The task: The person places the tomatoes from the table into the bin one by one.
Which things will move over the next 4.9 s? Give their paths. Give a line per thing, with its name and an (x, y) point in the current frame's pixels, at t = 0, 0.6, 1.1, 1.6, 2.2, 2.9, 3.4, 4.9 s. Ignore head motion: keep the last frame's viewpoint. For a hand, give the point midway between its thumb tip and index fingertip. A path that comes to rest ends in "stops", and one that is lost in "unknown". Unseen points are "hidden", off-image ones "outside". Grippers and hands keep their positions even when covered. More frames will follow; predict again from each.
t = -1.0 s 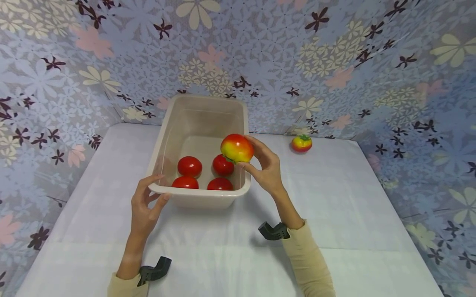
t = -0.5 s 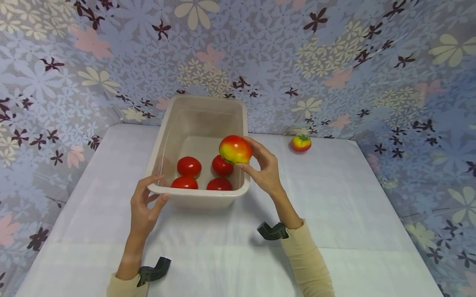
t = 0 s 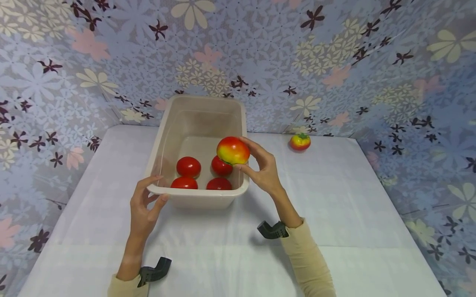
yellow-red tomato: (234, 151) (206, 175) stops
right hand: (243, 152) (244, 152) (256, 144) (284, 129) (299, 126) (305, 134) (307, 137) (307, 139)

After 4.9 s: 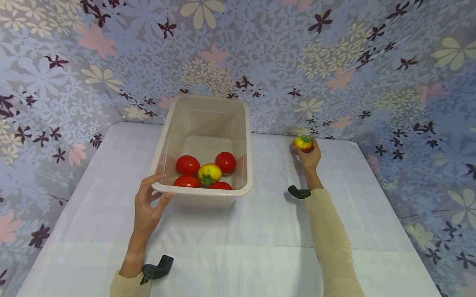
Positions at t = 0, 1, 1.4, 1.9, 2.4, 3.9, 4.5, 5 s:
yellow-red tomato: (303, 144) (299, 137) (289, 132) (279, 128) (273, 125) (239, 131) stops
right hand: (309, 141) (304, 135) (295, 131) (285, 127) (280, 125) (247, 131) (245, 133) (243, 133)

